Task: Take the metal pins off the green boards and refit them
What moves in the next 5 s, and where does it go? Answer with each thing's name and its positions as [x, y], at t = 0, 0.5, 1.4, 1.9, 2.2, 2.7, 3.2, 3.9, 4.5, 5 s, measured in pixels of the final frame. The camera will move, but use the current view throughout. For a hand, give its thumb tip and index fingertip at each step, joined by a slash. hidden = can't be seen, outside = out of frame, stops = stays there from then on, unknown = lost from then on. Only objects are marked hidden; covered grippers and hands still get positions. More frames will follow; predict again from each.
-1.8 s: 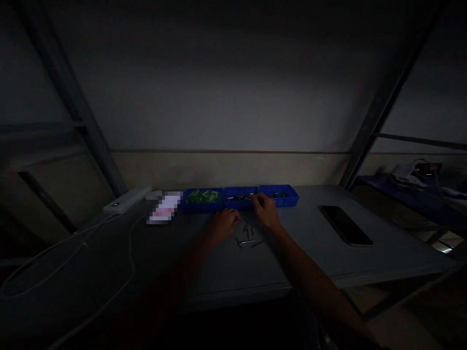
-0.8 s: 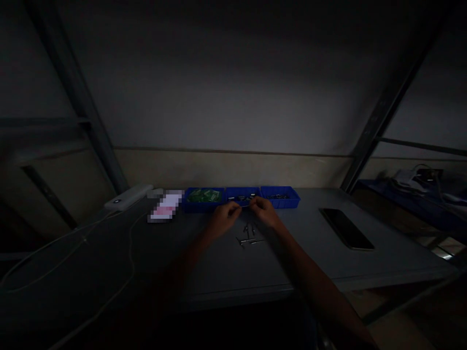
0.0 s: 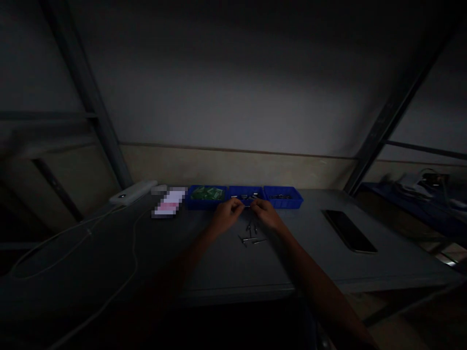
small metal pin: [247, 206] [245, 207] [281, 195] hidden hidden hidden hidden hidden hidden hidden
small metal pin: hidden hidden [244, 225] [244, 213] [245, 210] [246, 210] [245, 209] [245, 206] [244, 206] [248, 208]
left hand: [243, 206]/[242, 208] [240, 205]/[242, 207] [241, 225]/[244, 226] [237, 215]/[240, 216] [241, 211]/[242, 211] [240, 212]/[245, 212] [237, 214]/[244, 212] [241, 205]/[241, 212] [240, 204]/[240, 212] [243, 210]/[244, 209]
right hand: [252, 205]/[252, 211] [250, 207]/[250, 211] [280, 192]/[280, 192] [247, 211]/[245, 214] [248, 209]/[248, 214] [250, 210]/[249, 213] [249, 210]/[248, 213] [248, 205]/[249, 209] [248, 203]/[250, 209] [252, 202]/[254, 211]

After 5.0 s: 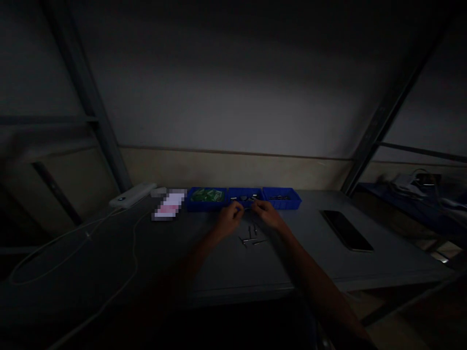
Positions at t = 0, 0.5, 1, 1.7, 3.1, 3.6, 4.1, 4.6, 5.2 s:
small metal pin: [248, 209] [281, 198] hidden hidden hidden hidden hidden hidden hidden
left hand: [243, 211]/[244, 210] [244, 228]/[247, 231] [239, 211]/[240, 212] [240, 209]/[240, 211] [237, 217]/[238, 218] [242, 211]/[241, 217] [240, 211]/[240, 212] [240, 211]/[239, 216] [241, 210]/[238, 218]
right hand: [252, 203]/[254, 212] [279, 193]/[277, 201] [246, 210]/[248, 220] [248, 207]/[249, 217] [261, 199]/[261, 199] [249, 214]/[247, 217] [246, 209]/[248, 218] [246, 213]/[246, 216] [247, 209]/[248, 213]

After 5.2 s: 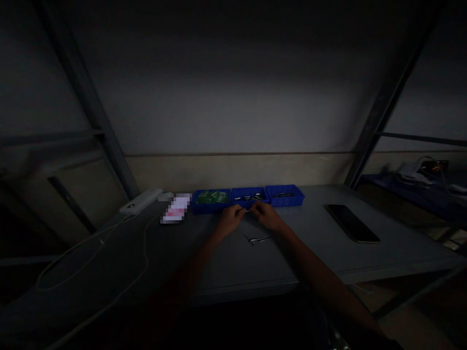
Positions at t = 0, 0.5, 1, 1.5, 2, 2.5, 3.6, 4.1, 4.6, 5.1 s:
small metal pin: [247, 211] [252, 209] [291, 197] hidden hidden hidden hidden hidden hidden hidden
small metal pin: hidden hidden hidden [248, 211] [249, 208] [250, 207] [252, 207] [289, 192] hidden hidden
left hand: [245, 210]/[243, 217] [248, 217]/[248, 214] [254, 221]/[256, 221] [246, 212]/[247, 212] [247, 208]/[247, 212] [245, 207]/[247, 213] [249, 209]/[248, 209] [264, 235]/[262, 233] [246, 212]/[247, 213] [246, 207]/[245, 212]
right hand: [251, 209]/[253, 213] [256, 202]/[257, 210] [291, 193]/[289, 198] [251, 210]/[252, 217] [250, 206]/[252, 214] [251, 204]/[256, 211] [252, 202]/[260, 212] [288, 187]/[290, 188] [249, 207]/[253, 216] [250, 205]/[253, 211]

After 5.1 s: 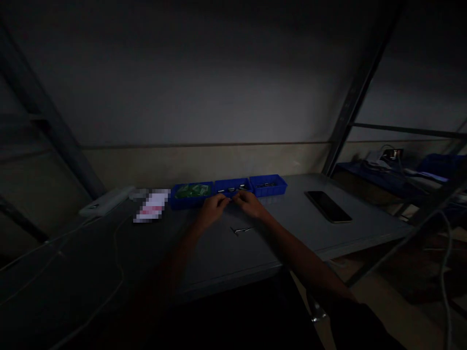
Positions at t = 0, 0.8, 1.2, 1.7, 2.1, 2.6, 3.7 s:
small metal pin: [231, 199] [227, 202] [229, 198] [231, 198] [272, 183] hidden hidden
left hand: [230, 199]/[229, 205] [225, 198]/[223, 208] [226, 196]/[226, 201] [228, 199]/[227, 200] [251, 227]/[249, 223] [234, 206]/[234, 207] [229, 199]/[228, 206]
right hand: [233, 196]/[236, 203] [228, 201]/[231, 208] [232, 197]/[235, 204] [233, 194]/[236, 203] [270, 178]/[272, 180] [233, 196]/[235, 204] [233, 197]/[236, 203]

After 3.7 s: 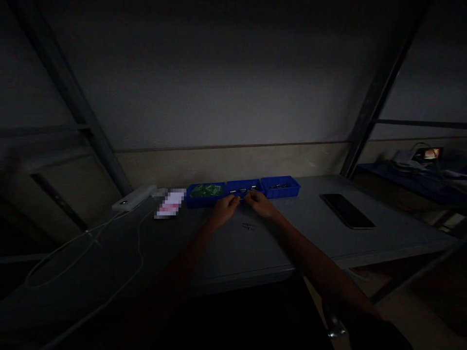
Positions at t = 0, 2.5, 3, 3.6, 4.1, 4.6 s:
small metal pin: hidden [240, 204] [241, 205] [243, 201] [248, 201] [250, 202]

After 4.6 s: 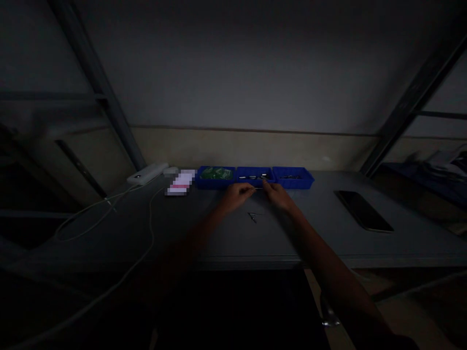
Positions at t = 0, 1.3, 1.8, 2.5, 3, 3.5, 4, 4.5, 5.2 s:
small metal pin: [252, 218] [251, 209] [251, 209] [252, 187] [252, 186] [252, 187] [252, 185] [281, 174] hidden
small metal pin: [258, 214] [258, 214] [258, 214] [258, 214] [258, 214] [258, 214] [258, 214] [258, 214] [253, 192]
left hand: [255, 190]/[256, 193] [252, 208]/[255, 210] [252, 208]/[255, 210] [250, 189]/[252, 181] [249, 185]/[248, 194] [250, 185]/[249, 194] [247, 185]/[249, 189] [253, 197]/[253, 193] [248, 193]/[248, 195]

